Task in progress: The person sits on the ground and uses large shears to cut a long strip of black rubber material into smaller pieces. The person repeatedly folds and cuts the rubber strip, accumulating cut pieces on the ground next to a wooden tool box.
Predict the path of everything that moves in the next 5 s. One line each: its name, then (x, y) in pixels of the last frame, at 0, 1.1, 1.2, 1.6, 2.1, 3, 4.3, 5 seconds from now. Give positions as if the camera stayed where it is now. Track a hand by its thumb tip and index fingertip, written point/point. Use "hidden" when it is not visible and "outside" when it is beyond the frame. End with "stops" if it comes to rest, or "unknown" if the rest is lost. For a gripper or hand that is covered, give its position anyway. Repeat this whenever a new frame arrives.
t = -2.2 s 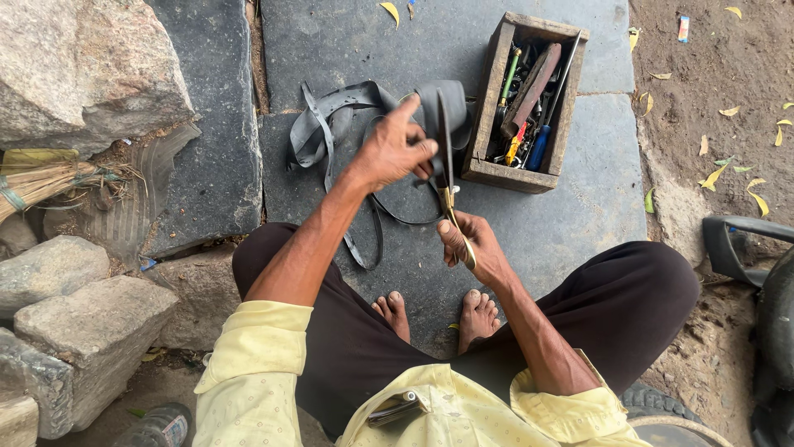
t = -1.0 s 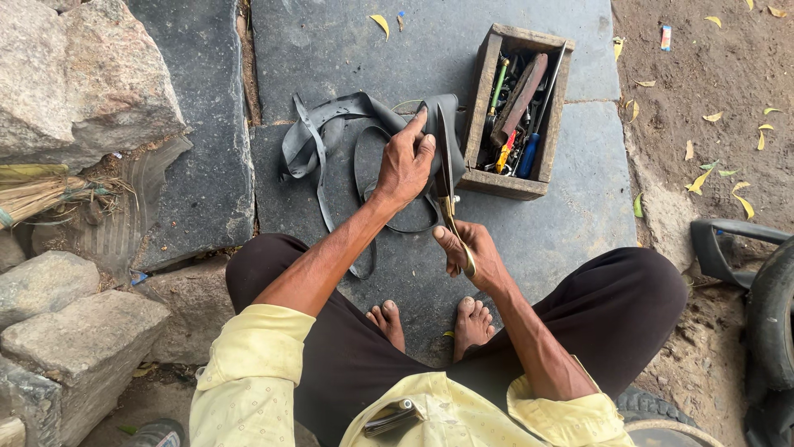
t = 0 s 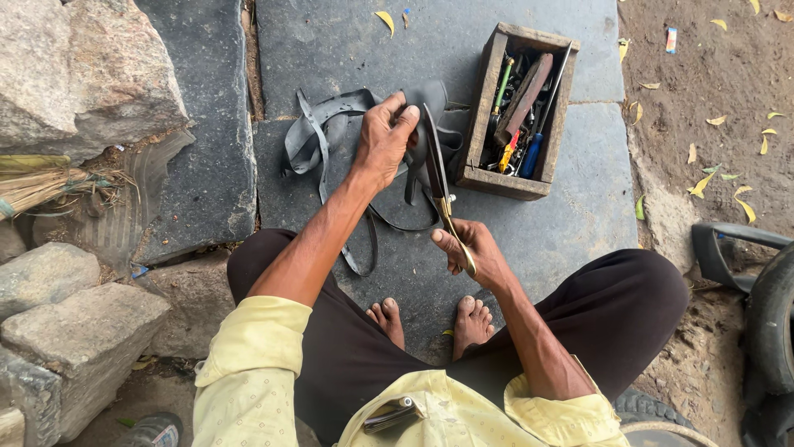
left hand: (419, 108)/(427, 104) (428, 146)/(415, 110) (420, 119)/(429, 116) (433, 139)/(425, 103) (439, 152)/(432, 112) (405, 114)/(409, 113) (431, 143)/(416, 107) (437, 160)/(427, 117)

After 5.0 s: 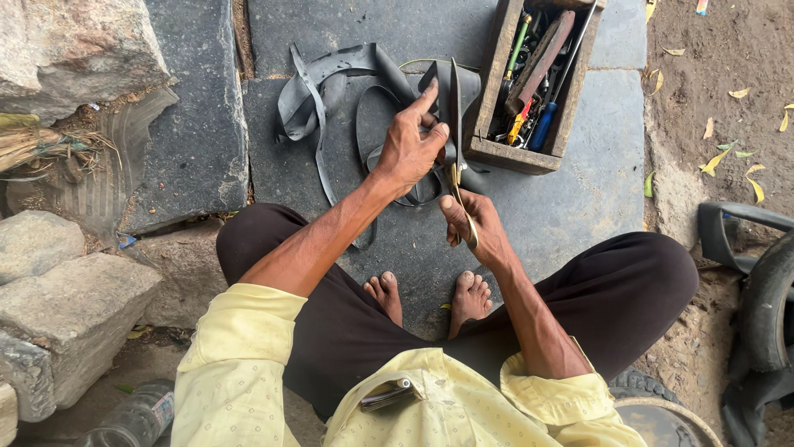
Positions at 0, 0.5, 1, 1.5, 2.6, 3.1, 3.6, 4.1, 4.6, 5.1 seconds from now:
large brass-handled shears: (454, 159) (442, 167) (432, 171) (435, 167) (442, 164) (446, 158) (452, 157) (438, 167) stops
long black rubber strip: (397, 94) (399, 106) (382, 91) (386, 111) (391, 111) (392, 106) stops
left hand: (445, 131)/(435, 82) (420, 58)/(415, 78) (400, 63)/(397, 69) (409, 91)/(401, 87) (427, 120)/(412, 79) (433, 108)/(423, 67) (439, 120)/(432, 79) (414, 73)/(408, 94) (428, 96)/(427, 97) (427, 99)/(426, 96)
right hand: (444, 199)/(450, 220) (429, 208)/(439, 218) (421, 213)/(438, 222) (428, 213)/(435, 224) (429, 205)/(441, 223) (437, 198)/(442, 220) (441, 195)/(446, 217) (426, 209)/(443, 224) (437, 202)/(439, 220) (431, 205)/(440, 222)

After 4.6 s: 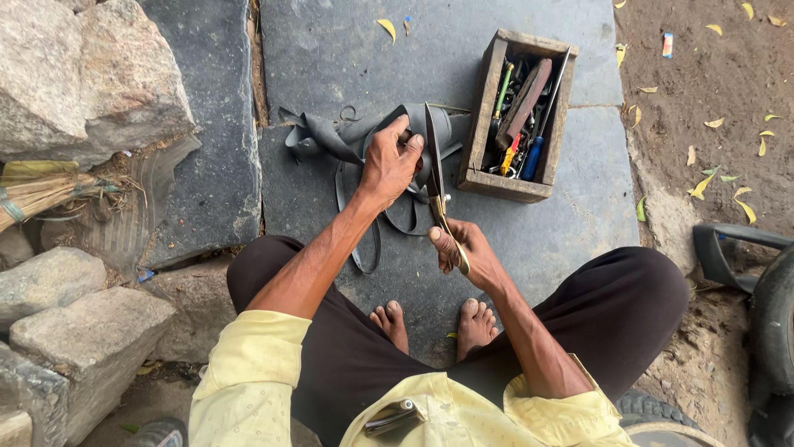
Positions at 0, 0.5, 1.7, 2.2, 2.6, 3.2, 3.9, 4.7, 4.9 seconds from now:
left hand: (421, 137)/(421, 138) (421, 139)/(420, 137) (410, 128)/(413, 102) (423, 147)/(421, 113) (434, 162)/(421, 119) (418, 135)/(419, 123) (434, 159)/(419, 125) (418, 132)/(421, 124) (429, 152)/(420, 120)

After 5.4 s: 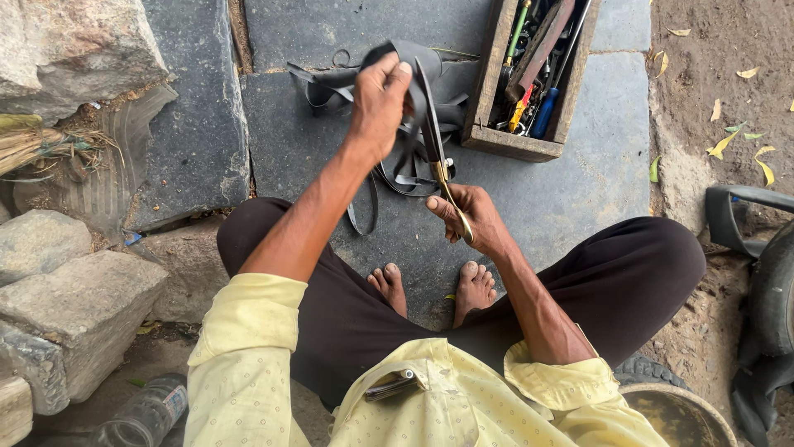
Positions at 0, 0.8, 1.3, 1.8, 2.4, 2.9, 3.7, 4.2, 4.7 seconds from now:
large brass-handled shears: (438, 158) (443, 155) (448, 149) (438, 155) (448, 152) (455, 145) (450, 147) (441, 154) (448, 149)
left hand: (411, 66)/(415, 82) (423, 72)/(428, 73) (435, 95)/(424, 56) (407, 59)/(408, 37) (432, 96)/(420, 58) (442, 115)/(436, 72) (436, 100)/(421, 62) (425, 76)/(432, 59) (431, 99)/(427, 51)
right hand: (428, 203)/(445, 220) (431, 198)/(448, 216) (440, 191)/(443, 209) (430, 200)/(446, 217) (435, 194)/(447, 213) (442, 188)/(446, 207) (438, 193)/(442, 208) (431, 196)/(446, 217) (438, 191)/(442, 209)

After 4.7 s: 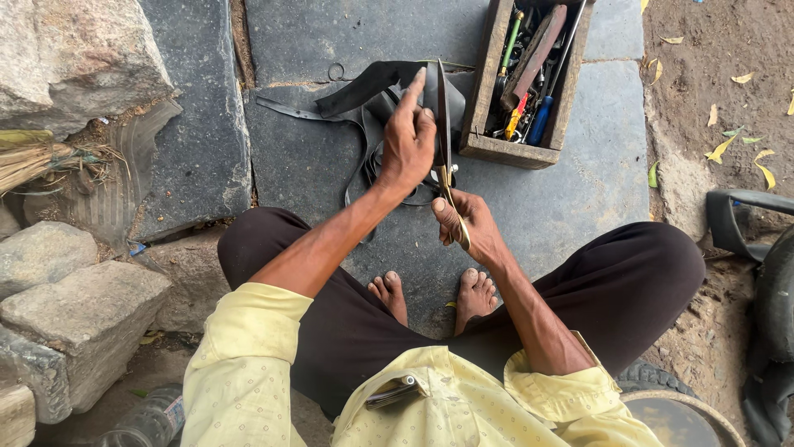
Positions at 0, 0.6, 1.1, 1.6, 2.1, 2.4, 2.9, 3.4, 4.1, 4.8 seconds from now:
large brass-handled shears: (444, 160) (444, 160) (426, 180) (441, 165) (436, 166) (436, 166) (443, 161) (442, 168) (447, 162) (452, 160)
long black rubber strip: (402, 106) (403, 120) (406, 126) (417, 115) (411, 109) (411, 107) (405, 111) (412, 115) (425, 115) (425, 109)
left hand: (426, 112)/(421, 68) (419, 112)/(421, 86) (399, 65)/(421, 78) (412, 96)/(419, 84) (415, 98)/(406, 56) (415, 99)/(407, 54) (430, 120)/(421, 74) (429, 110)/(432, 79) (437, 108)/(426, 77) (445, 124)/(431, 81)
right hand: (435, 201)/(440, 219) (440, 198)/(445, 222) (424, 224)/(435, 230) (437, 211)/(442, 223) (430, 212)/(437, 223) (428, 209)/(436, 225) (436, 201)/(438, 221) (429, 204)/(444, 223) (435, 201)/(440, 221) (436, 198)/(445, 218)

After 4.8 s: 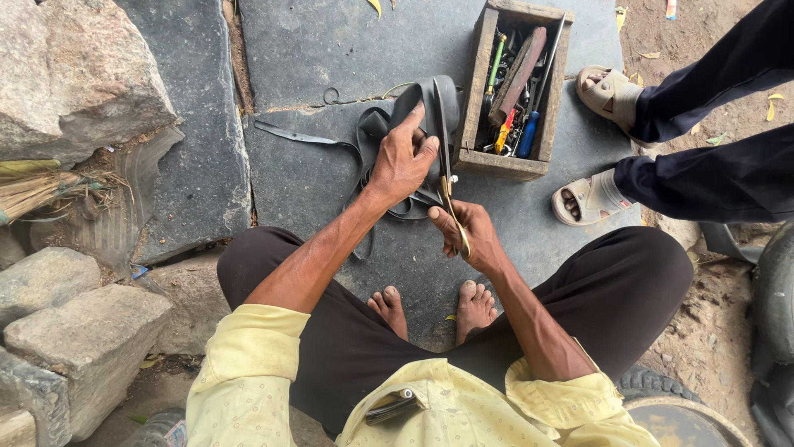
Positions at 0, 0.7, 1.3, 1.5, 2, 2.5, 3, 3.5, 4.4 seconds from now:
large brass-handled shears: (445, 174) (439, 176) (436, 174) (436, 175) (428, 184) (433, 178) stops
left hand: (436, 140)/(421, 101) (421, 125)/(411, 98) (417, 119)/(407, 88) (418, 122)/(405, 91) (398, 99)/(399, 78) (415, 122)/(404, 95) (421, 124)/(409, 86) (425, 124)/(410, 90) (418, 115)/(418, 92)
right hand: (431, 210)/(442, 230) (430, 216)/(438, 233) (429, 216)/(435, 232) (430, 216)/(436, 233) (422, 224)/(434, 239) (424, 218)/(438, 237) (430, 214)/(433, 230) (426, 215)/(435, 233) (425, 218)/(436, 233)

